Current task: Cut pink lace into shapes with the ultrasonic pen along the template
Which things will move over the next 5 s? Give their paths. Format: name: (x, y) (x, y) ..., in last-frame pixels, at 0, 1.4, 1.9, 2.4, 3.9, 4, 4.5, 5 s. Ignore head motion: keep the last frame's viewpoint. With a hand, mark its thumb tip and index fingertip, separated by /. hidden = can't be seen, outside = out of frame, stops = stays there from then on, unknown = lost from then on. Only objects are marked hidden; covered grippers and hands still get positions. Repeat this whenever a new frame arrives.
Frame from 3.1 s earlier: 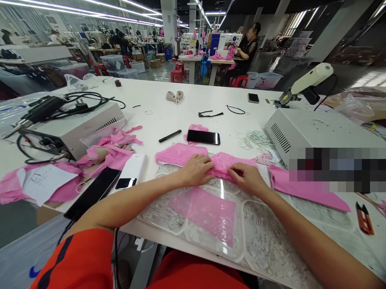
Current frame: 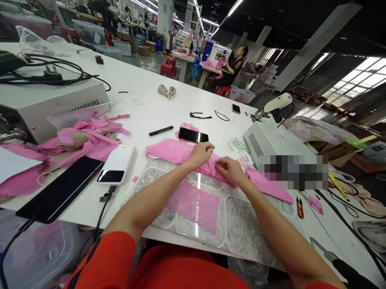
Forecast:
pink lace piece: (218, 168) (265, 207) (260, 221) (256, 216) (261, 222) stops
left hand: (210, 149)/(215, 149) (246, 191)/(243, 193) (244, 222)/(247, 217) (249, 231)/(257, 236) (223, 216)/(235, 227) (223, 216)/(235, 229) (218, 219)/(227, 219) (222, 225)/(231, 211)
right hand: (218, 165)/(217, 164) (299, 229)/(291, 222) (297, 244)/(289, 242) (268, 237)/(270, 245) (244, 229)/(242, 236) (244, 229)/(242, 236) (277, 253)/(275, 258) (279, 204)/(273, 202)

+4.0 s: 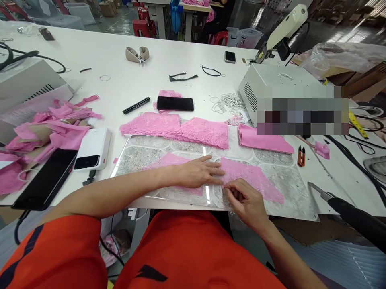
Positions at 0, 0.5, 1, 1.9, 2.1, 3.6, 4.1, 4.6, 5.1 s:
plain pink fabric piece: hidden hidden hidden (267, 134) (267, 133) (266, 178) (265, 179) (264, 179) (267, 183)
plain pink fabric piece: hidden hidden hidden (263, 134) (262, 133) (259, 178) (258, 179) (258, 179) (261, 183)
left hand: (209, 179)/(221, 188) (200, 183)/(210, 181) (206, 187)/(216, 173) (245, 134)/(243, 139) (247, 134)/(244, 137) (250, 184)/(248, 185) (248, 184)/(247, 187) (247, 183)/(246, 187) (262, 181)/(261, 185)
right hand: (227, 187)/(225, 193) (257, 202)/(255, 207) (267, 157)/(262, 156) (264, 137)/(256, 137) (258, 139)/(256, 136) (285, 188)/(279, 187) (283, 186)/(278, 189) (281, 185)/(278, 191) (288, 186)/(284, 190)

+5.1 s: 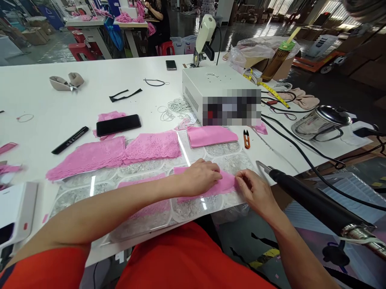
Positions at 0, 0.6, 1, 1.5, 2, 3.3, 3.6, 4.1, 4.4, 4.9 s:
plain pink fabric piece: (214, 184) (205, 190) (208, 182) stops
plain pink fabric piece: (217, 182) (209, 187) (210, 188) (210, 180) (139, 202) (131, 207) (136, 204) (138, 202) (138, 201) (144, 204)
left hand: (216, 180)/(218, 184) (228, 177)/(230, 179) (226, 182)/(229, 182) (199, 171)/(198, 171) (132, 185)/(127, 183) (93, 217)/(108, 221) (114, 225)/(129, 209) (116, 224)/(130, 206) (114, 223)/(127, 207) (146, 196)/(164, 191)
right hand: (237, 177)/(237, 181) (230, 180)/(235, 176) (228, 182)/(234, 177) (233, 183)/(234, 179) (167, 199)/(168, 198) (172, 206)/(171, 208) (169, 183)/(169, 179) (169, 178)/(167, 181) (169, 186)/(165, 186) (248, 185)/(246, 185)

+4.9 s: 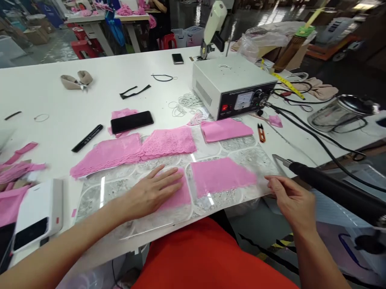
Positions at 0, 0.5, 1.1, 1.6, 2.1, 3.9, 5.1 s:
black ultrasonic pen: (338, 195) (348, 190) (357, 185) (356, 186) (354, 185) (272, 195) (248, 200)
left hand: (167, 190)/(184, 186) (208, 185)/(221, 176) (224, 189)/(237, 182) (225, 191)/(239, 185) (225, 192)/(240, 186) (202, 187)/(209, 176) (205, 189)/(211, 177)
right hand: (268, 178)/(265, 178) (311, 179)/(350, 173) (368, 181)/(362, 174) (350, 186)/(345, 175) (346, 188)/(343, 174) (281, 193)/(270, 180) (247, 197)/(241, 188)

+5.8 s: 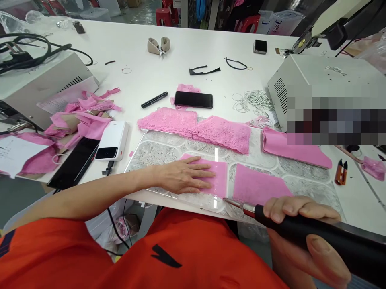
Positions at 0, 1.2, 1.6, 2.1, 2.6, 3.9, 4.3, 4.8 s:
black ultrasonic pen: (320, 238) (323, 234) (319, 233) (268, 212) (226, 196) (186, 188) stops
left hand: (199, 192)/(211, 189) (197, 195)/(210, 188) (197, 196)/(210, 188) (187, 180)/(198, 179) (176, 175)/(185, 169) (170, 176)/(179, 169) (165, 175)/(178, 169) (162, 176)/(176, 168)

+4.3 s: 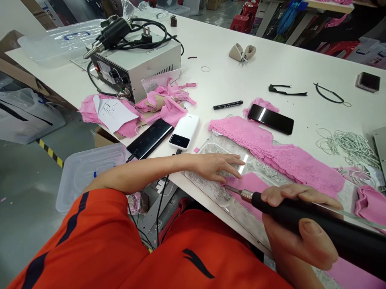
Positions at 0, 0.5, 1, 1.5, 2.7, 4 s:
black ultrasonic pen: (317, 226) (315, 225) (309, 223) (308, 223) (319, 225) outside
left hand: (224, 182)/(240, 181) (221, 181)/(239, 180) (223, 178)/(239, 177) (223, 178)/(239, 176) (223, 179)/(237, 177) (235, 187)/(244, 184)
right hand: (299, 219)/(301, 200) (298, 218)/(300, 198) (293, 218)/(294, 198) (294, 217)/(296, 199) (296, 209)/(302, 199) (348, 189)/(356, 181)

